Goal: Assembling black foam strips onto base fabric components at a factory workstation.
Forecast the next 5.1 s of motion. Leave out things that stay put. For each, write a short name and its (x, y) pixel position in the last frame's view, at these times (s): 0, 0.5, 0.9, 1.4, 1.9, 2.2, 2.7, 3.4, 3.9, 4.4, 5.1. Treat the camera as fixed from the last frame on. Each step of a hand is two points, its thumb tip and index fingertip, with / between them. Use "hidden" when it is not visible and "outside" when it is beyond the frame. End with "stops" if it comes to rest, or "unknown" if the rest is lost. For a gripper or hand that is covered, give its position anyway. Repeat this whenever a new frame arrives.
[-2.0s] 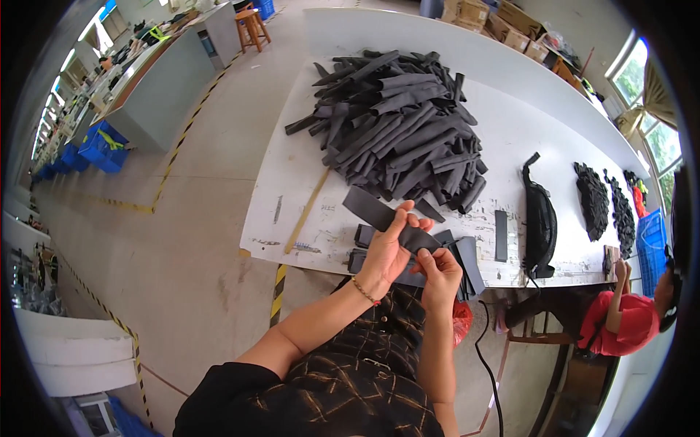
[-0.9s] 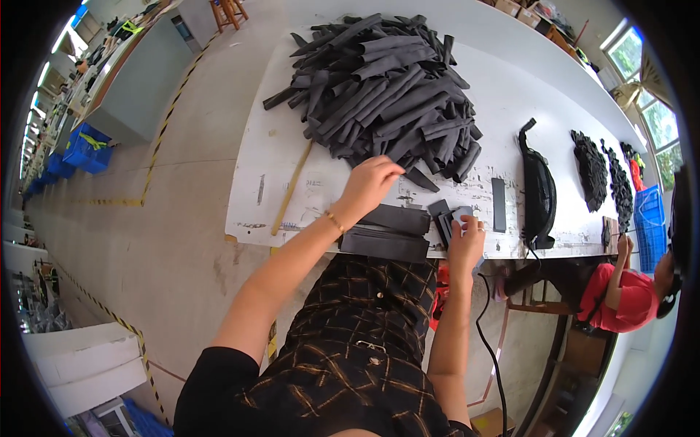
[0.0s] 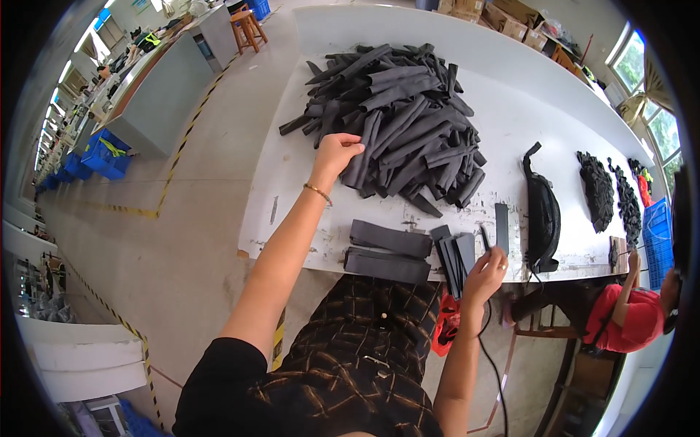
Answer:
dark grey fabric sleeve: (364, 147) (378, 178) (380, 185) (376, 186) (381, 190) (385, 192) (376, 188) (364, 190) (383, 202) (376, 213) (398, 213)
black foam strip: (486, 243) (428, 239) (428, 242) (418, 238) (422, 236) (428, 233) (435, 228) (407, 234) (414, 238) (407, 244) hidden
left hand: (359, 146)/(358, 142) (377, 181)/(383, 175) (379, 185)/(386, 186) (379, 181)/(384, 183) (391, 191)/(393, 189) (396, 194)/(397, 188) (408, 208)/(394, 184) (396, 196)/(411, 199) (395, 195)/(412, 192) (393, 212)/(410, 209) (386, 202)/(402, 200)
right hand: (492, 254)/(494, 245) (420, 250)/(433, 249) (422, 257)/(434, 248) (421, 252)/(424, 235) (425, 246)/(426, 230) (431, 241)/(432, 227) (426, 237)/(432, 219) (412, 252)/(417, 242) (425, 252)/(427, 247) (417, 256)/(417, 252) (412, 266)/(417, 259)

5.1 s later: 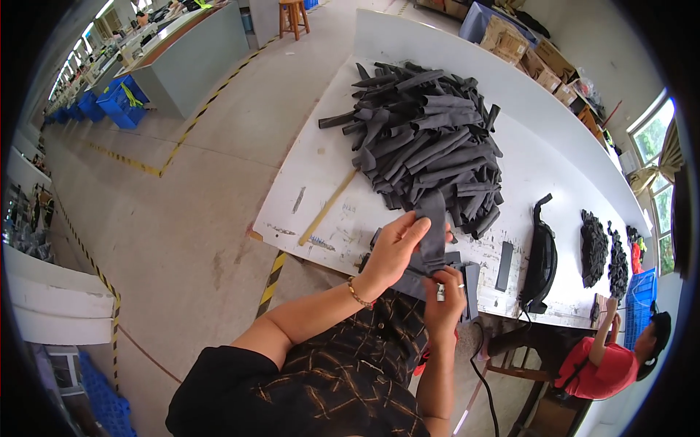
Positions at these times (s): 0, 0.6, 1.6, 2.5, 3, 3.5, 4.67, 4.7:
dark grey fabric sleeve: (431, 232) (435, 234) (434, 246) (423, 222) (414, 216) (434, 235) (415, 256) (415, 256)
left hand: (428, 220)/(440, 221) (431, 247)/(454, 234) (419, 226)/(426, 220) (407, 194)/(418, 192) (383, 181)/(394, 179) (398, 200)/(403, 192) (420, 153)/(415, 149) (421, 156)/(416, 152)
right hand: (428, 283)/(435, 277) (456, 256)/(461, 257) (437, 264)/(445, 262) (434, 265)/(440, 264) (443, 247)/(453, 238) (468, 250)/(465, 252) (457, 288)/(461, 283) (457, 288)/(461, 284)

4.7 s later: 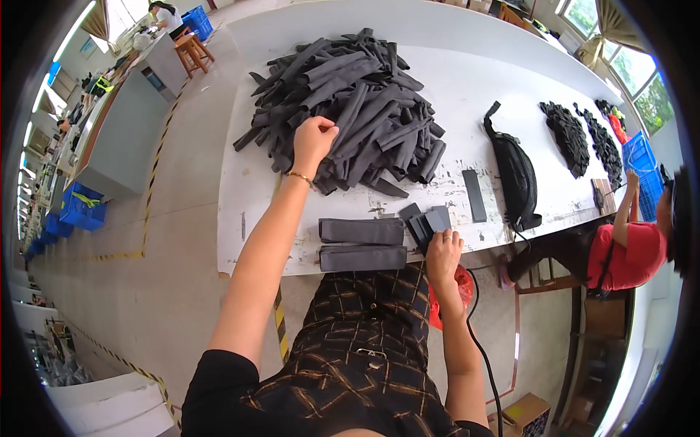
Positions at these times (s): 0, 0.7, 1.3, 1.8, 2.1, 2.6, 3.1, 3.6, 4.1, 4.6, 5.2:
dark grey fabric sleeve: (350, 115) (329, 168) (329, 171) (335, 181) (340, 181) (341, 181) (322, 187) (321, 201) (313, 190) (319, 200) (323, 209)
black foam strip: (440, 221) (437, 209) (390, 223) (391, 219) (383, 217) (396, 207) (379, 232) (365, 225) hidden hidden hidden
left hand: (336, 129)/(330, 127) (339, 171)/(341, 162) (340, 172)/(341, 171) (344, 182)/(347, 176) (349, 182)/(353, 176) (366, 199)/(356, 173) (364, 200)/(377, 196) (344, 196)/(359, 192) (361, 206)/(375, 202) (325, 183)/(344, 174) (350, 208)/(370, 202)
right hand: (436, 240)/(439, 234) (440, 215)/(445, 210) (392, 235)/(394, 213) (395, 234)/(397, 214) (390, 229)/(388, 211) (388, 222)/(388, 201) (383, 253)/(386, 234) (373, 242)/(381, 239) (368, 238)/(370, 233) (382, 243)/(383, 239) (378, 243)/(378, 244)

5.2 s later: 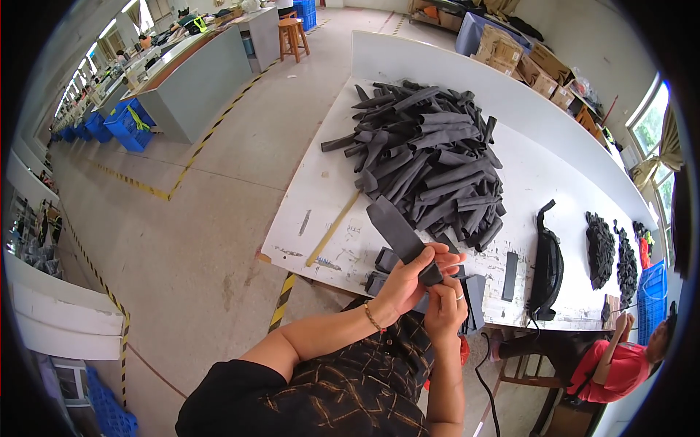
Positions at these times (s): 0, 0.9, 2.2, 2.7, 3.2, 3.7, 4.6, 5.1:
dark grey fabric sleeve: (404, 240) (414, 254) (418, 273) stops
dark grey fabric sleeve: hidden hidden (407, 181) (408, 196) (408, 198) (473, 242) (413, 215) (391, 179)
black foam strip: hidden hidden (473, 289) (489, 272) (456, 264) (475, 265) (447, 279) (412, 298)
left hand: (428, 248)/(444, 250) (386, 225)/(398, 216) (405, 179)/(404, 178) (401, 196)/(413, 196) (403, 207)/(407, 194) (466, 269)/(471, 249) (429, 221)/(434, 222) (411, 171)/(411, 170)
right hand: (433, 286)/(435, 287) (451, 285)/(455, 284) (468, 305)/(470, 298) (490, 289)/(499, 276) (466, 280)/(472, 282) (474, 281)/(477, 284) (470, 270)/(474, 264) (453, 265)/(457, 262)

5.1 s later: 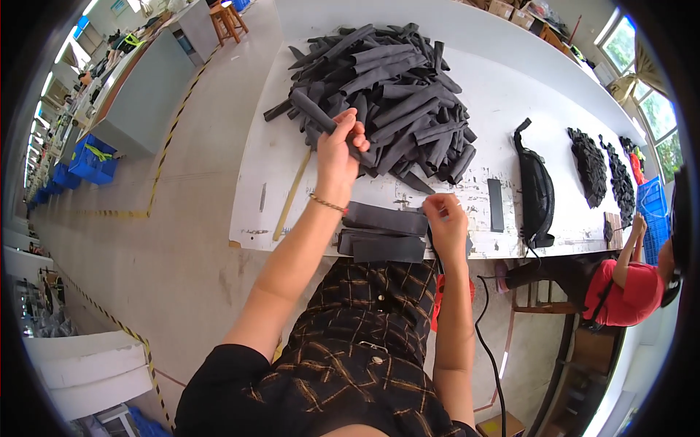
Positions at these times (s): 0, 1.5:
dark grey fabric sleeve: (331, 128) (365, 197)
black foam strip: (388, 249) (402, 222)
left hand: (351, 114)/(352, 113) (404, 236)/(397, 209)
right hand: (425, 204)/(429, 200) (411, 233)/(410, 223)

